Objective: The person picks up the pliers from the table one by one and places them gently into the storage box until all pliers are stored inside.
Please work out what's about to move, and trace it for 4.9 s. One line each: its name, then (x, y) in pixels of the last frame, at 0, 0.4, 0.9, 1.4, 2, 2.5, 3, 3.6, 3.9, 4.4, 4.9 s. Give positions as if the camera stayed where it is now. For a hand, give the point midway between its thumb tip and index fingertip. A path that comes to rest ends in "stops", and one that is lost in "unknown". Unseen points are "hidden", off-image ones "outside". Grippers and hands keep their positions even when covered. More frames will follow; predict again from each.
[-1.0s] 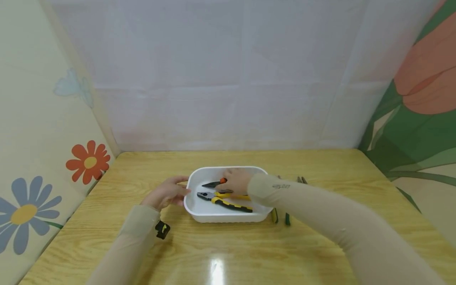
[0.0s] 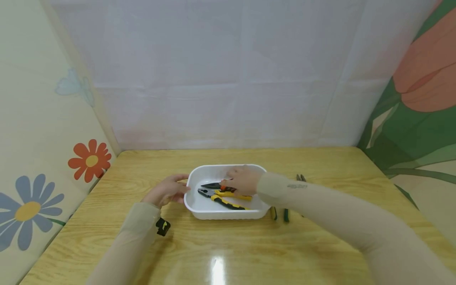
right hand: (229, 191) (238, 188) (250, 186) (259, 184) (268, 185) (275, 186) (283, 187) (291, 184) (295, 184) (301, 186) (303, 189)

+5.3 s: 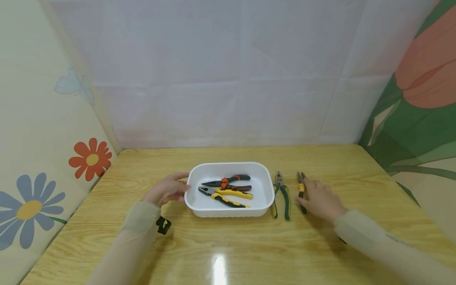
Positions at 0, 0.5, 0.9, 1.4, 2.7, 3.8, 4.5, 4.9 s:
orange and black pliers: (303, 190) (304, 190) (304, 190) (303, 189) (304, 181) (302, 176) (292, 173) (286, 171)
right hand: (305, 191) (304, 192) (305, 191) (306, 191) (304, 188) (305, 180) (298, 177) (292, 176)

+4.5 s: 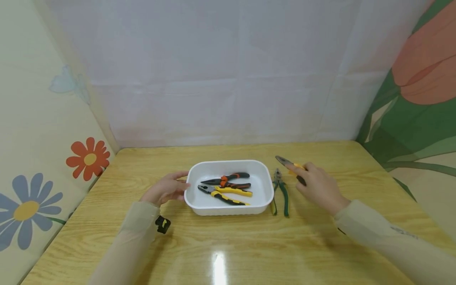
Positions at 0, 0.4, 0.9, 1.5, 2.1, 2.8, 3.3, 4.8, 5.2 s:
orange and black pliers: (296, 169) (289, 168) (281, 168) (271, 172) (260, 173) (243, 179) (233, 183) (220, 198) (221, 201)
right hand: (298, 174) (292, 173) (283, 174) (273, 178) (262, 181) (244, 187) (231, 192) (219, 204) (222, 200)

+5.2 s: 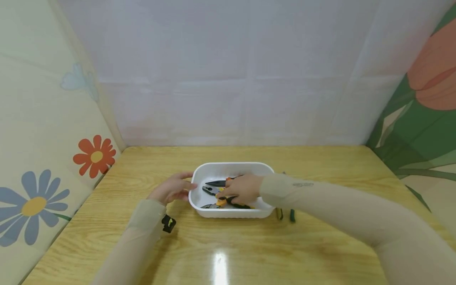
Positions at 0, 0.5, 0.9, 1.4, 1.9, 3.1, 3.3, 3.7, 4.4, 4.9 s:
green-handled pliers: (286, 214) (286, 214) (286, 214) (286, 214) (286, 214) (292, 199) (291, 199) (291, 196) (293, 192) (294, 191)
right hand: (227, 202) (244, 193) (259, 188) (273, 183) (286, 178) (284, 195) (282, 196) (280, 198) (282, 198) (284, 197)

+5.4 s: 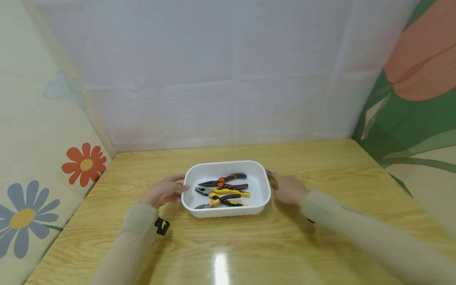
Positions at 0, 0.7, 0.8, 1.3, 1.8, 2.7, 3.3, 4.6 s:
green-handled pliers: (274, 181) (283, 174) (284, 174) (284, 171) (277, 169) (259, 169) (246, 170) (236, 173)
right hand: (278, 186) (281, 182) (284, 182) (287, 181) (282, 178) (265, 178) (252, 178) (242, 180)

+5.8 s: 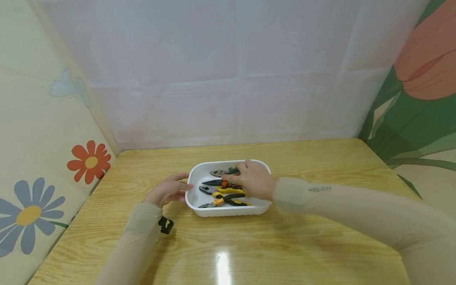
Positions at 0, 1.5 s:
green-handled pliers: (232, 173) (226, 187)

